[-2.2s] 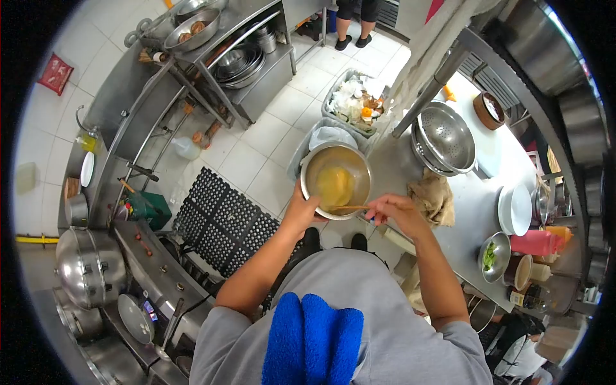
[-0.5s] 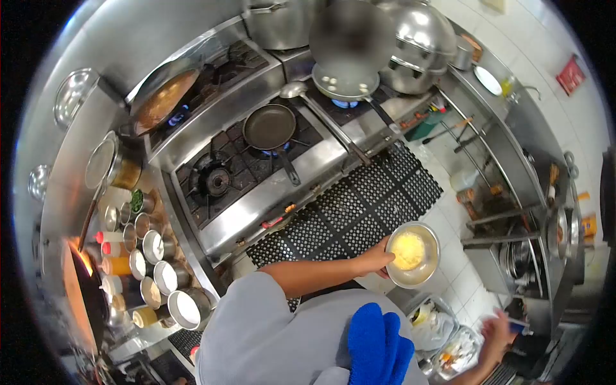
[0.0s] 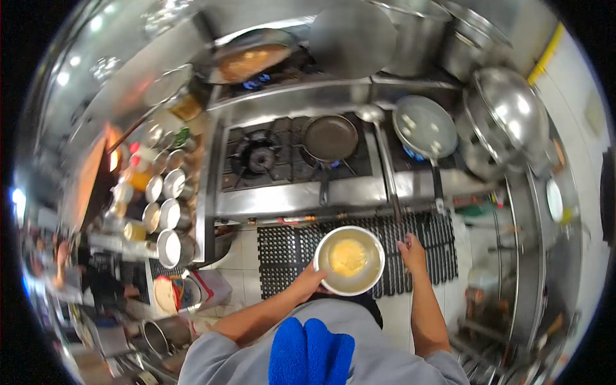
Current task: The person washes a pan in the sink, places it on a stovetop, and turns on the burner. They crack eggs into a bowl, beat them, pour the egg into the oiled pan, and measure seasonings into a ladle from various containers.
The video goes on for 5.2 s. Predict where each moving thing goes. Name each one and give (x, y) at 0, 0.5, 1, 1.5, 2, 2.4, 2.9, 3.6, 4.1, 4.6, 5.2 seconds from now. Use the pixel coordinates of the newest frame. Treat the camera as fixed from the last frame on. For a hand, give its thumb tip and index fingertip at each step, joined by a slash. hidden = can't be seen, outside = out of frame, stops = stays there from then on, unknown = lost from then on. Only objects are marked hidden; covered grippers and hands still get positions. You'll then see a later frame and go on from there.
steel bowl of beaten egg: (349, 261) (301, 258) (247, 250) (237, 246) (236, 244) (235, 243) (244, 237) (256, 235) (251, 236) (253, 233) (241, 240)
long steel ladle: (384, 159) (383, 141) (282, 70) (263, 74) (260, 75) (261, 73) (324, 100) (339, 155) (354, 160) (353, 151) (273, 59)
left hand: (330, 273)/(329, 259) (291, 280)/(287, 268) (237, 269)/(237, 257) (232, 267)/(232, 257) (230, 265)/(230, 255) (228, 264)/(229, 254) (234, 255)/(237, 246) (244, 254)/(246, 243) (240, 255)/(242, 246) (241, 252)/(244, 241) (235, 261)/(236, 251)
right hand: (399, 243)/(407, 235) (392, 193)/(398, 191) (294, 113)/(297, 104) (269, 95)/(272, 93) (268, 97)/(270, 97) (269, 92)/(271, 91) (348, 132)/(355, 125) (358, 196)/(362, 185) (375, 207)/(377, 192) (385, 192)/(383, 185) (289, 83)/(294, 76)

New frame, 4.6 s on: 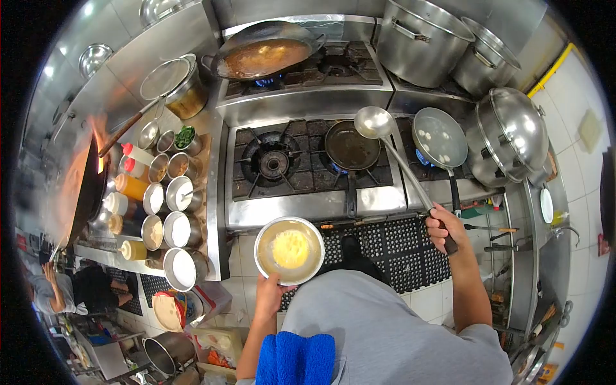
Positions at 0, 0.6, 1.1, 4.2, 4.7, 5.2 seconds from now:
steel bowl of beaten egg: (290, 251) (274, 259) (256, 272) hidden hidden outside
long steel ladle: (404, 168) (326, 58) (278, 27) hidden hidden hidden
mesh strainer with steel handle: (165, 78) (165, 78) (165, 78) hidden hidden outside
left hand: (279, 273)/(278, 260) (270, 283)/(267, 271) (257, 293)/(252, 283) unknown
right hand: (435, 209)/(428, 201) (361, 94)/(357, 84) (323, 87)/(322, 57) unknown

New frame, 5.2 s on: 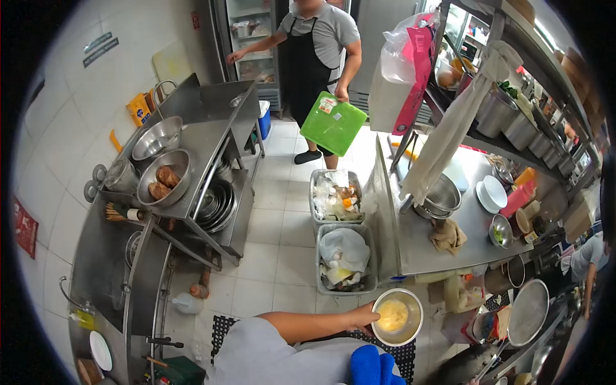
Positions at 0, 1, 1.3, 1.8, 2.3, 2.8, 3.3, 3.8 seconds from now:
mesh strainer with steel handle: (527, 313) (507, 287) (505, 286) (500, 280) (494, 276) (488, 277) (488, 280) (502, 290)
left hand: (380, 318)/(388, 305) (370, 314)/(378, 300) (372, 314)/(380, 299) (371, 312)/(378, 298) (371, 310)/(379, 298) (372, 309)/(378, 297) (376, 312)/(381, 302) (376, 316)/(384, 303)
right hand: (478, 383)/(471, 383) (461, 362)/(460, 362) (460, 362)/(459, 361) (458, 358)/(455, 358) (455, 352)/(452, 354) (450, 352)/(448, 352) (448, 354)/(446, 354) (456, 365)/(456, 360)

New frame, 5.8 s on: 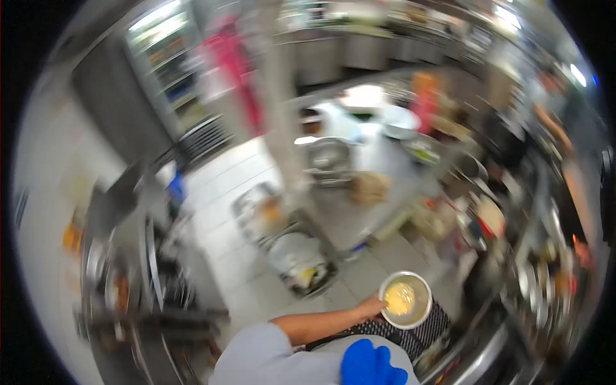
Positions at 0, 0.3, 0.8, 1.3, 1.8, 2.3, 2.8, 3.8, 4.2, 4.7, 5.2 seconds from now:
steel bowl of beaten egg: (405, 299) (456, 313) (500, 330) (501, 315) (505, 313) (505, 316) (502, 319) (495, 328) (492, 328) (445, 315) (402, 305)
left hand: (387, 305)/(387, 293) (442, 315)/(445, 311) (494, 327)/(495, 323) (494, 313)/(494, 310) (497, 311)/(497, 310) (500, 313)/(498, 314) (495, 316)/(493, 316) (490, 327)/(488, 325) (484, 328)/(485, 325) (432, 316)/(432, 308) (387, 313)/(387, 299)

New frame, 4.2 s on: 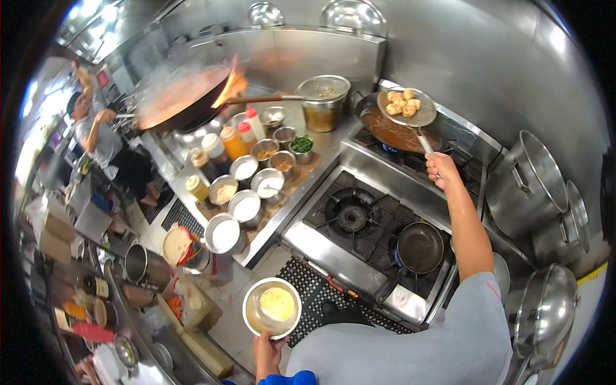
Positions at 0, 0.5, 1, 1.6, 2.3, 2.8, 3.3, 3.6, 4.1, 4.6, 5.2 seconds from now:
steel bowl of beaten egg: (271, 308) (262, 371) outside outside outside (251, 358) (239, 312) (232, 318) (230, 324) (232, 323) (237, 322)
mesh strainer with steel handle: (406, 107) (304, 113) (142, 378) outside (120, 378) (232, 96) (322, 89) stops
batch of golden fried pieces: (403, 103) (249, 179) hidden hidden hidden hidden hidden hidden hidden hidden hidden
left hand: (270, 331)/(269, 320) outside/(260, 378) outside outside outside (254, 378)/(253, 370) (238, 334)/(236, 324) (226, 335)/(230, 329) (221, 339)/(223, 332) (223, 337)/(223, 330) (226, 337)/(227, 331)
right hand: (427, 155)/(431, 157) (408, 234)/(400, 225) outside outside outside (303, 210)/(297, 200) (322, 109)/(314, 121) (310, 296)/(307, 303) (343, 287)/(340, 287) stops

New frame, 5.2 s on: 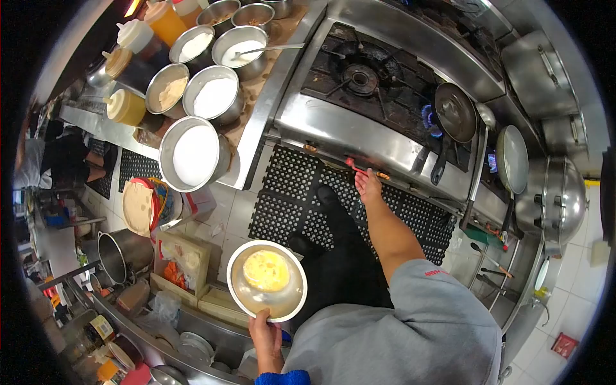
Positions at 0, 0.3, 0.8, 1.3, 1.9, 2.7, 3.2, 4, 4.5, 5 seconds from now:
steel bowl of beaten egg: (267, 280) (266, 273) (297, 255) (390, 246) (347, 255) (368, 256) (378, 252) (371, 246) (358, 249) (381, 236)
small black frying pan: (455, 113) (455, 113) (455, 113) (455, 113) (451, 115) (474, 146) (479, 143) (463, 114) stops
left hand: (267, 311)/(261, 299) (266, 304)/(257, 288) (283, 295)/(275, 274) (384, 280)/(374, 259) (339, 288)/(328, 266) (355, 289)/(349, 267) (366, 286)/(356, 265) (360, 279)/(349, 257) (349, 285)/(340, 264) (367, 269)/(360, 250)
right hand: (370, 169)/(364, 172) (349, 224)/(346, 225) outside (502, 276)/(495, 278) (436, 164)/(437, 165) (463, 207)/(463, 208) (470, 204)/(469, 205) (454, 170)/(453, 171) (450, 167)/(443, 168) (435, 215)/(425, 217)

